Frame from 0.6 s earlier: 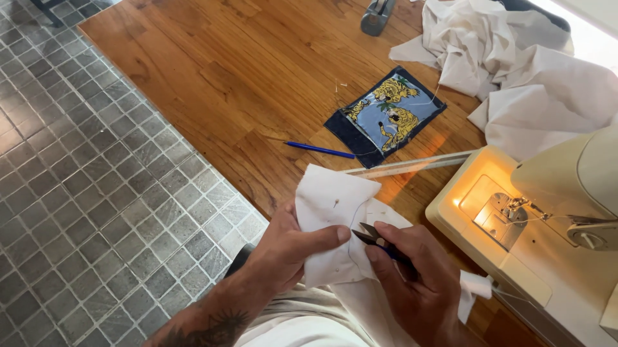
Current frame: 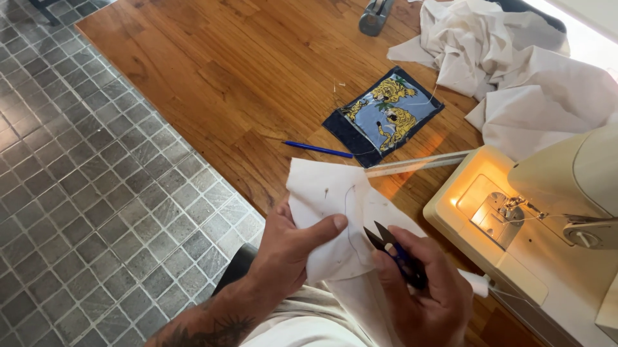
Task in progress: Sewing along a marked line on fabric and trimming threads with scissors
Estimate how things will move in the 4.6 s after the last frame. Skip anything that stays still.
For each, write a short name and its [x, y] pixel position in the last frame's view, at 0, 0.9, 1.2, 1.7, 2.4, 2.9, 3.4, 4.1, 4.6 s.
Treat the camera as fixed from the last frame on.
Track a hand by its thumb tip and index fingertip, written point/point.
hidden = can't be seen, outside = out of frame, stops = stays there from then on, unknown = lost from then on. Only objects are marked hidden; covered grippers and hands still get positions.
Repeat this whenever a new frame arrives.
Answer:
white fabric with blue marked line: [340, 227] [385, 230] [390, 228] [389, 230] [388, 229] [391, 228] [388, 229] [377, 238] [373, 248]
blue-handled thread snips: [397, 254] [381, 284] [383, 275] [384, 282] [385, 283] [385, 275] [382, 281] [415, 260] [417, 251]
left hand: [343, 221]/[339, 191] [367, 238]/[357, 243] [372, 238]/[363, 252] [370, 238]/[361, 243] [370, 237]/[359, 240] [375, 240]/[363, 240] [370, 240]/[359, 235] [373, 243]/[350, 218] [374, 242]/[344, 202]
right hand: [381, 255]/[396, 232] [380, 266]/[364, 277] [384, 260]/[369, 271] [383, 263]/[366, 288] [385, 264]/[366, 291] [386, 258]/[369, 269] [382, 262]/[367, 284] [419, 254]/[399, 251] [417, 255]/[405, 252]

